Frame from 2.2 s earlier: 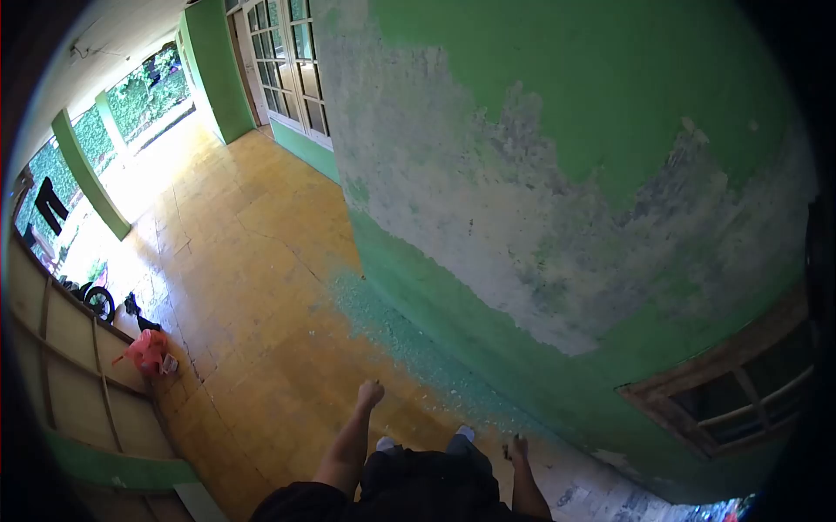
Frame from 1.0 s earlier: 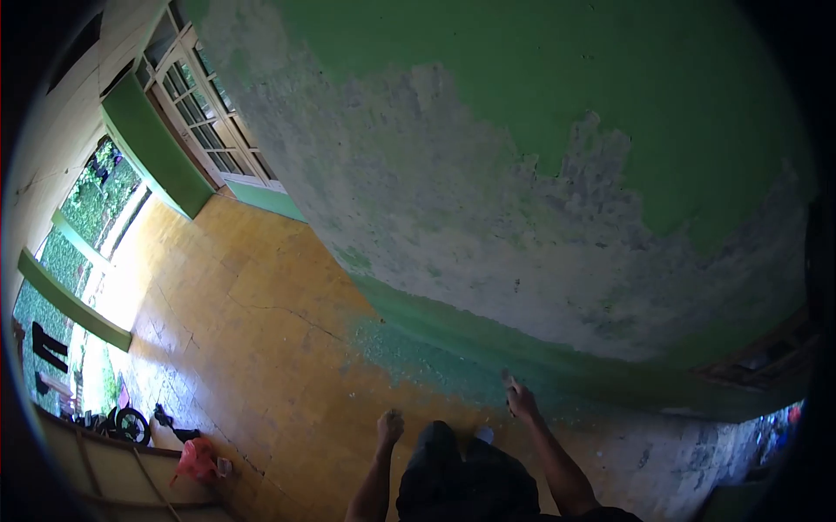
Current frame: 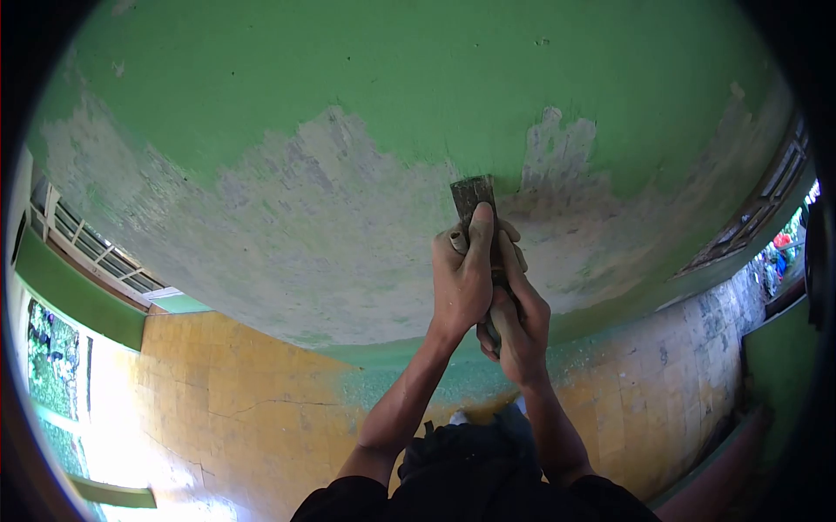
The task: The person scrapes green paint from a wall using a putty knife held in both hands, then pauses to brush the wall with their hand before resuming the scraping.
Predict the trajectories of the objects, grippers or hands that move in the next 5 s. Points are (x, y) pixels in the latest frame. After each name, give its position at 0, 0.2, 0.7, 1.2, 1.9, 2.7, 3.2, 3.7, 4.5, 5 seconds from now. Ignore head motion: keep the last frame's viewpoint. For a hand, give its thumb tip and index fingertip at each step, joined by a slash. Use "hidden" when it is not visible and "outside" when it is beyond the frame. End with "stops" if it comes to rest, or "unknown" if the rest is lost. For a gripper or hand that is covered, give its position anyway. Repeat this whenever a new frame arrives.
putty knife: (486, 241) (487, 234) (489, 249) (491, 237) (497, 240) (495, 239) (500, 222) (496, 254) stops
cigarette: (457, 240) (460, 234) (463, 252) (465, 242) (470, 247) (466, 243) (469, 228) (470, 258) stops
left hand: (481, 209)/(510, 244) (484, 197)/(514, 234) (486, 211)/(513, 245) (485, 204)/(516, 240) (490, 196)/(523, 230) (490, 204)/(519, 244) (494, 186)/(525, 227) (492, 213)/(520, 251) stops
right hand: (497, 296)/(499, 239) (501, 289)/(502, 233) (503, 297)/(502, 246) (507, 290)/(506, 238) (516, 288)/(512, 237) (508, 297)/(509, 243) (517, 280)/(516, 226) (513, 299)/(509, 251) stops

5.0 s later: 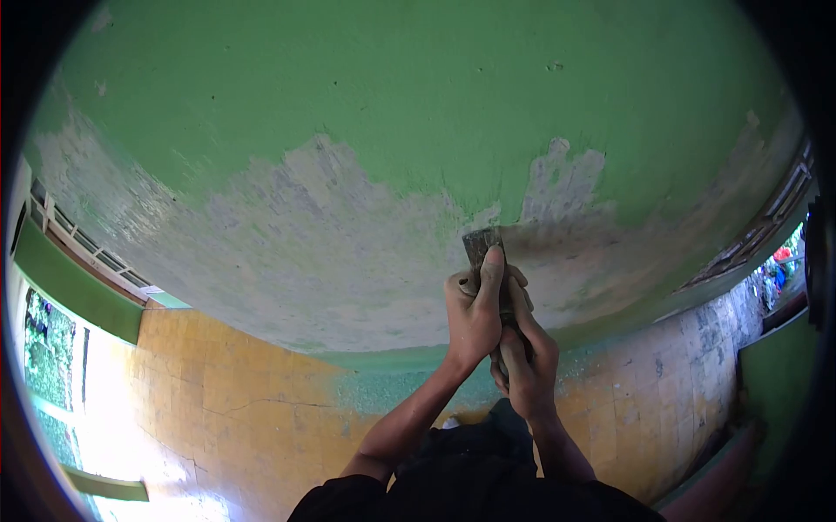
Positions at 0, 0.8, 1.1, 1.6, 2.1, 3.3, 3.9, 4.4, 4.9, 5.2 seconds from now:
putty knife: (495, 283) (490, 285) (490, 281) (496, 276) (500, 262) (506, 255) (511, 265) (516, 271) (528, 260) (533, 262)
cigarette: (465, 284) (460, 286) (461, 283) (466, 281) (467, 268) (472, 259) (478, 267) (486, 270) (496, 260) (501, 259)
left hand: (493, 247)/(518, 284) (487, 246)/(515, 283) (488, 242)/(516, 279) (495, 236)/(521, 273) (500, 227)/(526, 269) (506, 212)/(531, 259) (510, 223)/(536, 269) (518, 231)/(541, 277) (531, 220)/(552, 267) (534, 218)/(556, 266)
right hand: (506, 332)/(508, 282) (502, 334)/(505, 284) (504, 330)/(506, 278) (510, 323)/(510, 272) (515, 321)/(514, 267) (521, 315)/(520, 257) (525, 324)/(524, 268) (526, 328)/(528, 275) (536, 318)/(539, 265) (539, 321)/(545, 267)

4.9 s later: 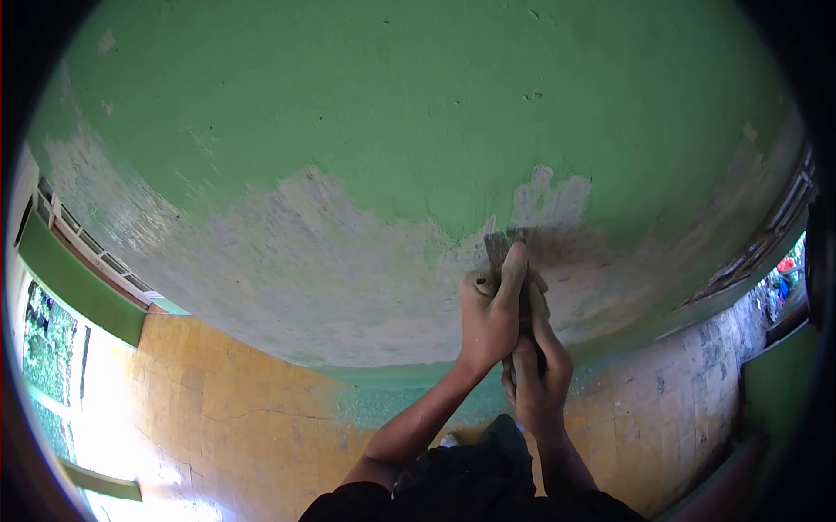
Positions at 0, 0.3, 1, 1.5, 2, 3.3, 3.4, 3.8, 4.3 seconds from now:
putty knife: (515, 284) (519, 286) (518, 293) (514, 284) (511, 278) (492, 303) (492, 300) (488, 310) (491, 302)
cigarette: (482, 284) (487, 283) (485, 288) (481, 280) (476, 276) (459, 299) (459, 296) (457, 306) (460, 298)
left hand: (517, 246)/(538, 292) (520, 244)/(542, 291) (519, 251)/(536, 298) (513, 249)/(532, 293) (510, 247)/(529, 291) (490, 263)/(510, 306) (489, 267)/(509, 310) (486, 263)/(507, 303) (490, 258)/(510, 299)
right hand: (522, 341)/(527, 289) (525, 344)/(533, 291) (520, 348)/(529, 297) (513, 345)/(524, 292) (510, 340)/(521, 288) (497, 356)/(505, 306) (498, 352)/(506, 301) (495, 357)/(503, 310) (497, 353)/(504, 304)

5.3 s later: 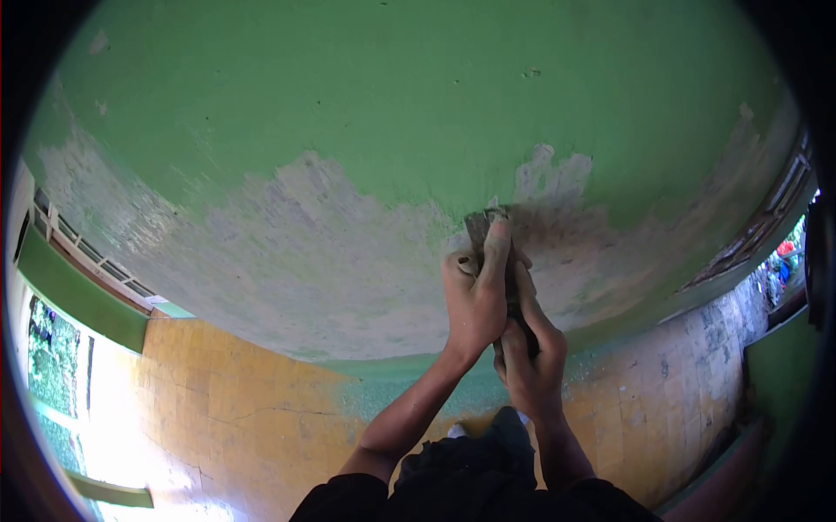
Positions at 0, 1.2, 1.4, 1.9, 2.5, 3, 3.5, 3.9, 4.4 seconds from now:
putty knife: (502, 268) (511, 289) (517, 276) (512, 298) (515, 293) (516, 292) (510, 296) (510, 275) (501, 281)
cigarette: (465, 264) (482, 286) (487, 273) (483, 295) (488, 294) (489, 289) (484, 293) (480, 274) (470, 280)
left hand: (497, 231)/(520, 274) (511, 242)/(530, 282) (515, 244)/(531, 284) (509, 261)/(528, 296) (512, 262)/(529, 292) (514, 253)/(532, 284) (509, 259)/(526, 291) (508, 239)/(529, 276) (496, 239)/(520, 278)
right hand: (509, 330)/(514, 275) (519, 335)/(523, 286) (522, 332)/(527, 284) (519, 346)/(523, 300) (520, 340)/(523, 296) (521, 334)/(524, 289) (516, 339)/(520, 293) (517, 327)/(520, 278) (509, 336)/(512, 286)

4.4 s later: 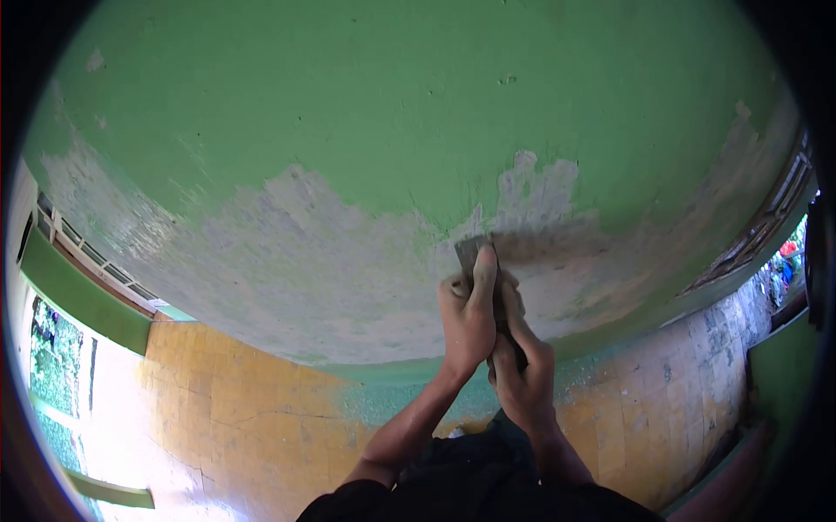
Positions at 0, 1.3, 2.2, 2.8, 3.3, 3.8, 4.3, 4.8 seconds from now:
putty knife: (490, 288) (493, 282) (489, 275) (489, 267) (493, 265) (502, 267) (516, 267) (520, 258)
cigarette: (458, 287) (460, 278) (454, 274) (452, 263) (457, 262) (467, 267) (480, 263) (480, 248)
left hand: (483, 246)/(509, 285) (491, 231)/(515, 273) (481, 233)/(511, 277) (481, 231)/(508, 276) (487, 225)/(513, 271) (502, 213)/(527, 258) (514, 218)/(537, 268) (514, 215)/(541, 265)
right hand: (498, 343)/(503, 293) (505, 334)/(510, 280) (505, 334)/(506, 275) (497, 340)/(502, 285) (507, 334)/(509, 275) (519, 318)/(521, 261) (525, 330)/(534, 271) (524, 324)/(533, 265)

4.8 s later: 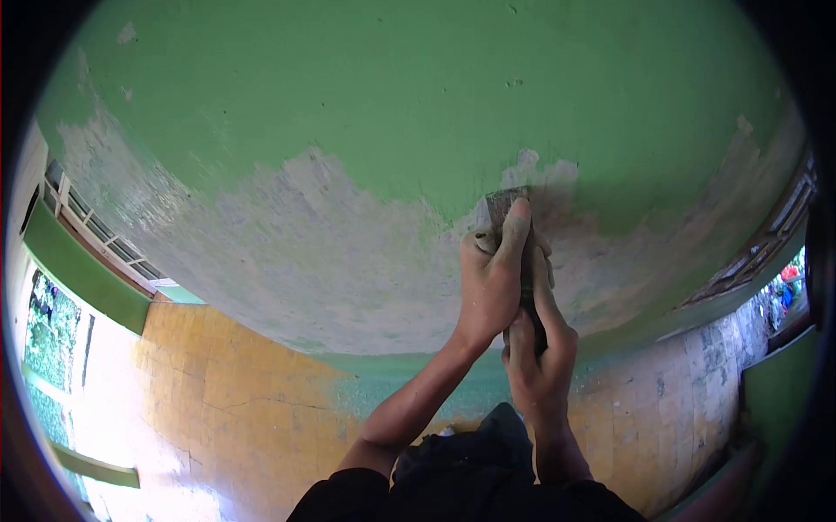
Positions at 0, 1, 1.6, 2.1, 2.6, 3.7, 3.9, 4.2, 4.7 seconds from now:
putty knife: (520, 251) (521, 248) (515, 256) (511, 259) (510, 257) (519, 414) (459, 370) (479, 305) (472, 294)
cigarette: (482, 239) (483, 236) (476, 242) (474, 248) (474, 245) (420, 367) (415, 376) (423, 319) (442, 279)
left hand: (516, 209)/(539, 259) (521, 193)/(544, 241) (515, 192)/(538, 246) (509, 209)/(532, 261) (502, 214)/(524, 259) (413, 433)/(412, 431) (423, 370)/(436, 373) (439, 294)/(458, 285) (459, 251)/(485, 279)
right hand: (520, 314)/(532, 259) (525, 309)/(542, 247) (519, 310)/(533, 249) (513, 321)/(533, 261) (515, 318)/(529, 259) (514, 424)/(517, 409) (474, 392)/(469, 360) (484, 352)/(491, 298) (477, 342)/(485, 290)

